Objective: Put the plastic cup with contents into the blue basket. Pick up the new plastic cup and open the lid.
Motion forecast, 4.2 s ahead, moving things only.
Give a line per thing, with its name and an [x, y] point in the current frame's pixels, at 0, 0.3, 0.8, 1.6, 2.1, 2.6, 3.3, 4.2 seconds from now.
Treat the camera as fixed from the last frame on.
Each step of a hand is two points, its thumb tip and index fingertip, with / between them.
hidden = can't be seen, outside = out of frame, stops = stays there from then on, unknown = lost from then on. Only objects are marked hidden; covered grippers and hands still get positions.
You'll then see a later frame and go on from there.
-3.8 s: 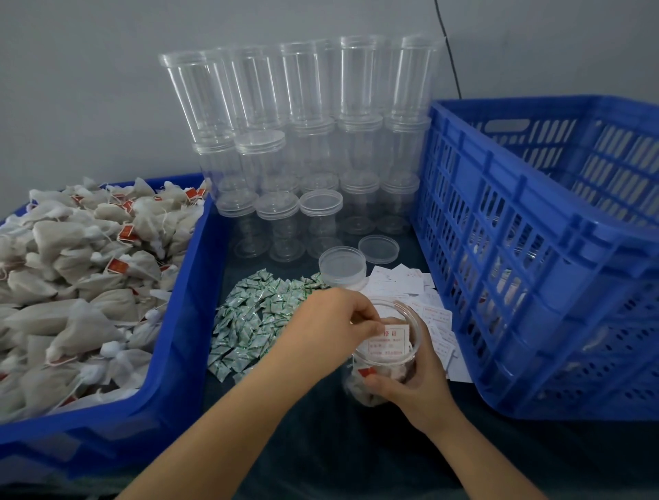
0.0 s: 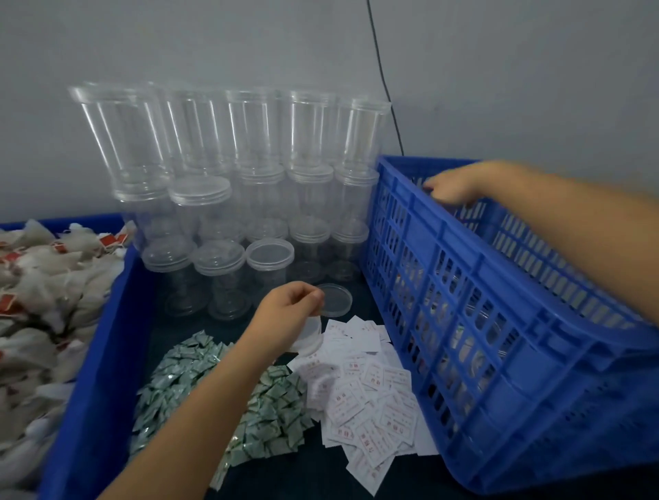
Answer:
clear plastic cup: [271, 277] [271, 277] [267, 285] [254, 252] [208, 359] [219, 397] [214, 339] [210, 396]
clear round plastic lid: [270, 253] [270, 253] [265, 258] [302, 236] [266, 357] [256, 326] [268, 339] [260, 323]
left hand: [317, 291]/[326, 300] [308, 288]/[315, 299] [199, 310]/[205, 319] [237, 336]/[217, 279] [210, 377]/[229, 320] [210, 378]/[261, 364] [200, 366]/[235, 310] [182, 351]/[266, 377]
right hand: [421, 216]/[425, 219] [373, 114]/[376, 96] [232, 261]/[263, 236] [275, 214]/[300, 216] [245, 316]/[222, 360] [243, 340]/[216, 292] [251, 299]/[230, 352] [238, 335]/[208, 294]

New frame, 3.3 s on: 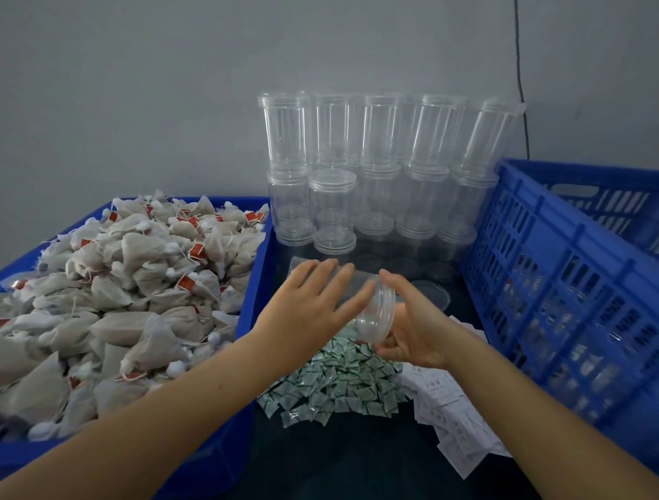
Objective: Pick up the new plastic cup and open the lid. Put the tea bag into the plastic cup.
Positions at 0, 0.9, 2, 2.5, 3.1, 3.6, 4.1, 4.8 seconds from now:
clear plastic cup: [340, 300] [349, 334] [348, 305] [335, 320] [331, 285] [319, 277] [303, 346] [287, 385]
clear round plastic lid: [382, 310] [395, 285] [380, 299] [429, 245] hidden hidden [378, 285] [378, 285]
left hand: [325, 320]/[360, 279] [342, 292]/[386, 336] [353, 338]/[355, 263] [351, 328]/[342, 287] [347, 312]/[318, 257] [344, 298]/[304, 256] [227, 319]/[243, 299] [229, 294]/[223, 298]
right hand: [375, 272]/[345, 317] [389, 286]/[347, 260] [367, 279]/[353, 277] [425, 234]/[433, 215] [364, 283]/[398, 266] [335, 281]/[336, 250] [282, 394]/[301, 314] [273, 426]/[293, 344]

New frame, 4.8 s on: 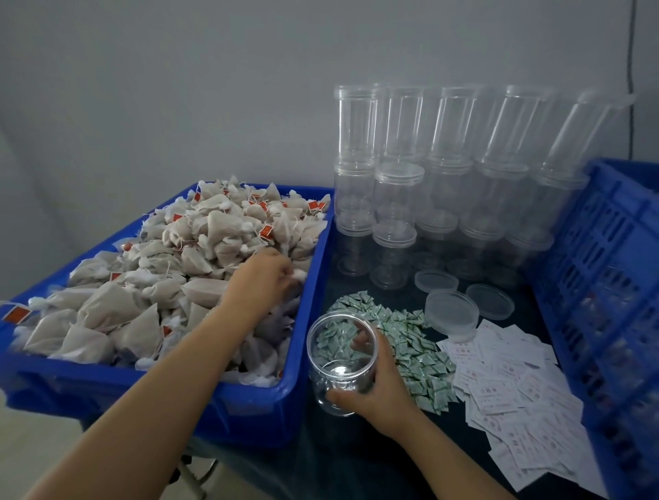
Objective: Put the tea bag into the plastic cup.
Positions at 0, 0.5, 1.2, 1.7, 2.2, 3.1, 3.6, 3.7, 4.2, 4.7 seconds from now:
white tea bag with red tag: [291, 278] [333, 326] hidden hidden hidden hidden hidden hidden hidden hidden
white tea bag with red tag: hidden hidden hidden hidden hidden [290, 255] [352, 288] [360, 306] [354, 347] hidden
left hand: [292, 273]/[287, 277] [339, 315]/[335, 312] [347, 349]/[340, 358] [346, 366]/[344, 364] [281, 260]/[286, 237] [296, 260]/[281, 253] [356, 292]/[359, 281] [362, 311]/[366, 302] [361, 329]/[355, 325] [360, 341]/[354, 348]

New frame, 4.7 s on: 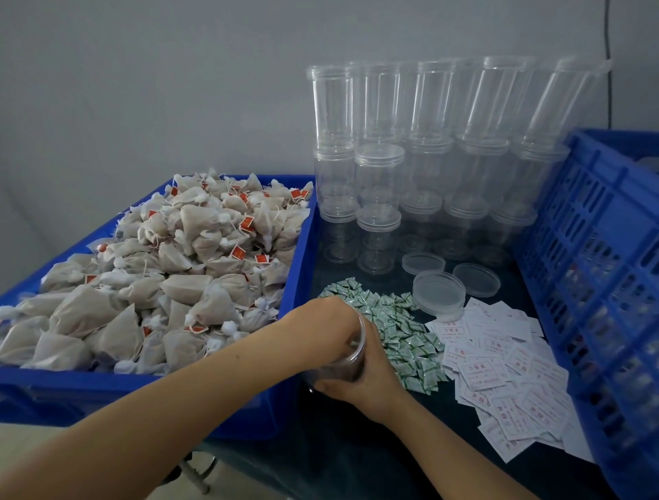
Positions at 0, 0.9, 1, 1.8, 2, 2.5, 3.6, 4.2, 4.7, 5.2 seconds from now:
clear plastic cup: [338, 361] [330, 349] [330, 348] [329, 349] [330, 349] [330, 351] [336, 356] [329, 350] stops
white tea bag with red tag: hidden hidden hidden [278, 227] [281, 227] [329, 292] hidden hidden hidden hidden
left hand: [347, 328]/[342, 335] [274, 217]/[276, 207] [259, 218]/[268, 194] [283, 229]/[270, 233] [288, 223]/[280, 228] [334, 281]/[340, 274] [334, 345]/[334, 340] [332, 269]/[329, 274] [280, 280]/[290, 247] [282, 260]/[279, 259]

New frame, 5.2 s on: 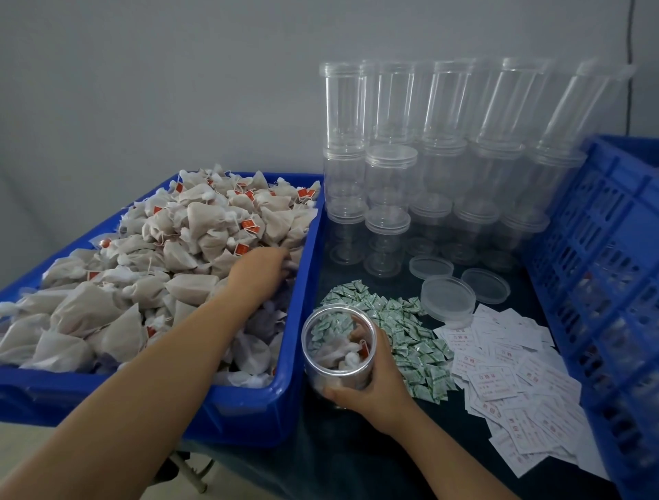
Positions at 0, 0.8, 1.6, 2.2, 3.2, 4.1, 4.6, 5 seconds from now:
white tea bag with red tag: [289, 265] [341, 315] hidden hidden hidden hidden hidden hidden
white tea bag with red tag: hidden hidden hidden hidden hidden [315, 243] [353, 332] [353, 353]
left hand: [289, 261]/[285, 260] [360, 313]/[350, 303] [353, 349]/[344, 355] [362, 312]/[361, 317] [278, 277]/[278, 275] [315, 232]/[325, 226] [355, 318]/[362, 315] [355, 336]/[355, 341]

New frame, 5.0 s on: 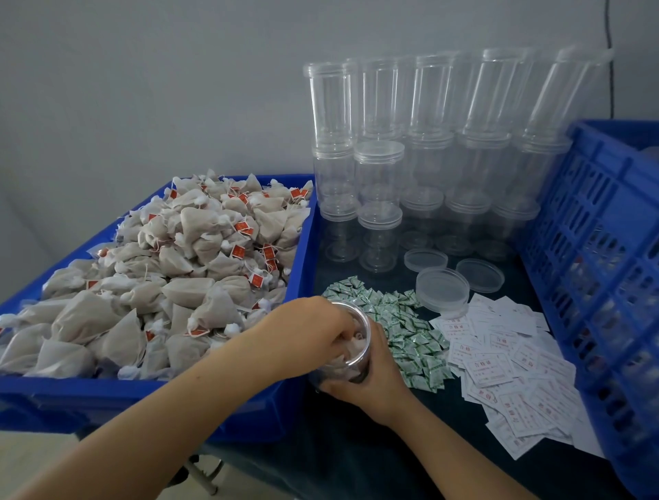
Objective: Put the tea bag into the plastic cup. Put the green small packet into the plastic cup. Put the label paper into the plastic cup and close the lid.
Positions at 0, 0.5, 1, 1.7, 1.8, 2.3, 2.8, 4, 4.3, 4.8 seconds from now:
clear plastic cup: [342, 356] [345, 350] [349, 357] [418, 375] [416, 374] [418, 375] [421, 377] [454, 389] [496, 402] [497, 397]
small green packet: hidden hidden hidden hidden hidden [402, 285] [426, 349] [430, 377] [470, 387] [474, 386]
left hand: [348, 330]/[350, 335] [348, 343]/[326, 360] [398, 270]/[367, 290] [399, 324]/[400, 319] [399, 326]/[402, 321] [408, 282]/[416, 281] [417, 339]/[421, 340] [483, 346]/[479, 335] [487, 360]/[471, 356] [484, 367]/[481, 351]
right hand: [316, 384]/[343, 312] [317, 388]/[341, 313] [330, 397]/[353, 319] [399, 408]/[424, 347] [399, 405]/[423, 346] [398, 410]/[423, 347] [397, 412]/[426, 338] [431, 416]/[463, 347] [469, 434]/[503, 368] [477, 426]/[499, 371]

